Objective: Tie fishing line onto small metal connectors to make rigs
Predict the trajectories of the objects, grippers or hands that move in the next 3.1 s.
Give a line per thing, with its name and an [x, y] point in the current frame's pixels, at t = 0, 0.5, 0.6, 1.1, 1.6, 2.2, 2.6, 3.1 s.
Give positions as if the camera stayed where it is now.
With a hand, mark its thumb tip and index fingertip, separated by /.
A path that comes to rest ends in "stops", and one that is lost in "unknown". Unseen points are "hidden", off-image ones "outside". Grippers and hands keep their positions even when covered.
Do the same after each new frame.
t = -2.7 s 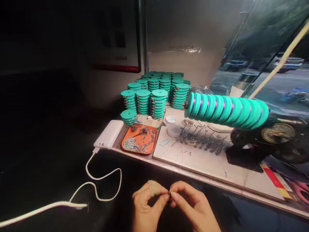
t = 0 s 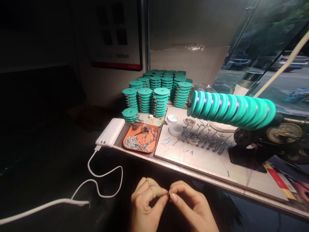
fishing line with thin blue sleeve: [169, 194] [168, 194] [170, 193] hidden hidden [166, 179] [158, 194] [158, 193]
left hand: [166, 191]/[169, 198] [164, 192]/[170, 200] [165, 193]/[170, 198] [169, 186]/[170, 189] [171, 179]/[171, 184] [153, 177]/[153, 180] [151, 183]/[151, 185] [156, 190]/[156, 194]
right hand: [172, 193]/[171, 199] [172, 194]/[171, 200] [171, 193]/[171, 199] [210, 159]/[207, 159] [197, 147]/[193, 149] [189, 184]/[181, 183] [164, 198]/[161, 199] [165, 195]/[162, 198]

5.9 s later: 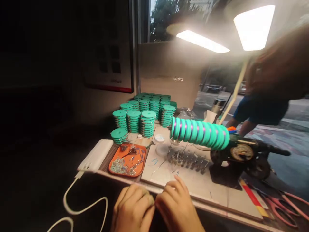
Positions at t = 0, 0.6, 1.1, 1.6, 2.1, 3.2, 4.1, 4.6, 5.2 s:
right hand: [160, 199]/[158, 204] [162, 202]/[160, 211] [164, 202]/[161, 211] [162, 204]/[159, 214] [161, 205]/[158, 215] [161, 203]/[159, 210] [165, 204]/[163, 208] [165, 207]/[163, 211] [164, 209]/[160, 211]

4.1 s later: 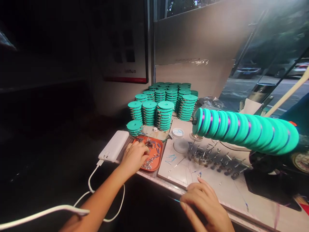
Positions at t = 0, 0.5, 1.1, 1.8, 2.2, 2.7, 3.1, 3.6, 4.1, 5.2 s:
fishing line with thin blue sleeve: [177, 200] [177, 202] [174, 202] [182, 188] [179, 182] [178, 181] [183, 183] [192, 183] [194, 182] [216, 190]
left hand: [148, 155]/[149, 157] [170, 195]/[163, 193] [170, 197]/[161, 190] [174, 206]/[183, 197] [170, 206]/[174, 182] [166, 203]/[172, 179] [162, 204]/[173, 180] [158, 201]/[172, 179] [158, 198]/[172, 179] [165, 193]/[171, 176]
right hand: [185, 204]/[183, 208] [186, 208]/[183, 212] [184, 209]/[180, 211] [188, 191]/[185, 197] [184, 181]/[182, 188] [183, 180]/[182, 189] [196, 186]/[194, 192] [225, 196]/[216, 196] [228, 196]/[220, 196] [223, 192]/[219, 200]

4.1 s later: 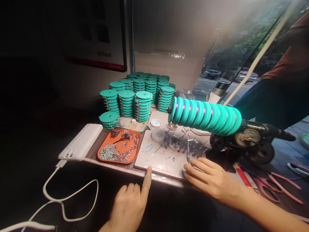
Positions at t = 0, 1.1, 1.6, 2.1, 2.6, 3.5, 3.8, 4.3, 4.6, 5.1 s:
fishing line with thin blue sleeve: [167, 170] [184, 173] [166, 179] [165, 179] [166, 180] [166, 178] [166, 179] [160, 181] [160, 182] [161, 183]
small gray cylindrical sinker: [188, 159] [184, 158] [173, 161] [173, 161] [172, 160] [171, 157] [165, 156] [172, 164] stops
left hand: [133, 193]/[148, 171] [138, 187]/[143, 169] [167, 178]/[163, 176] [165, 178]/[162, 182] [167, 179]/[159, 164] [170, 180]/[170, 183] [165, 179]/[164, 183] [166, 185]/[170, 194] [164, 188]/[166, 198] [166, 189]/[167, 201]
right hand: [193, 177]/[187, 177] [189, 174]/[186, 182] [169, 180]/[166, 186] [170, 179]/[168, 187] [168, 181]/[166, 183] [170, 175]/[169, 180] [175, 177]/[171, 178] [161, 182]/[161, 184] stops

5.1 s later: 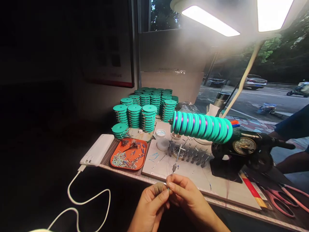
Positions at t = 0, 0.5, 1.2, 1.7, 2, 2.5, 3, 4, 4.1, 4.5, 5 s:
fishing line with thin blue sleeve: [167, 185] [175, 192] [184, 194] [206, 202] [200, 206] [188, 195] [184, 185] [192, 199] [192, 200] [178, 182] [179, 172]
small gray cylindrical sinker: [174, 168] [180, 169] [186, 169] [199, 171] [194, 173] [188, 170] [181, 163] [190, 172] [190, 172] hidden hidden
left hand: [171, 190]/[173, 201] [182, 199]/[177, 194] [192, 199]/[187, 195] [211, 204]/[205, 205] [204, 209]/[198, 208] [194, 200]/[188, 201] [184, 185]/[184, 192] [195, 198]/[191, 203] [194, 195]/[191, 205] [188, 184]/[187, 194] [181, 189]/[192, 191]
right hand: [169, 183]/[168, 188] [241, 179]/[238, 180] [245, 191]/[242, 192] unknown

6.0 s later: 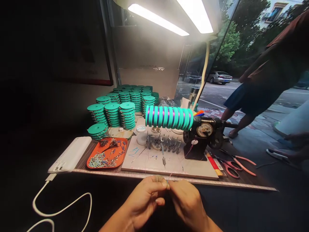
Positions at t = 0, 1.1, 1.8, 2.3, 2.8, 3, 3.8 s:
fishing line with thin blue sleeve: [168, 184] [151, 163] [165, 187] [161, 184] [144, 171] [143, 167] [164, 186]
left hand: [170, 185]/[166, 185] [151, 174]/[158, 179] [168, 186]/[166, 187] [162, 183]/[161, 191] [152, 184]/[159, 181] [153, 182]/[160, 185] [166, 187]/[162, 186]
right hand: [173, 188]/[167, 194] [152, 159]/[153, 166] [176, 203]/[168, 201] [164, 210]/[165, 219] [134, 163]/[137, 166] [135, 161]/[135, 165] [170, 204]/[168, 204]

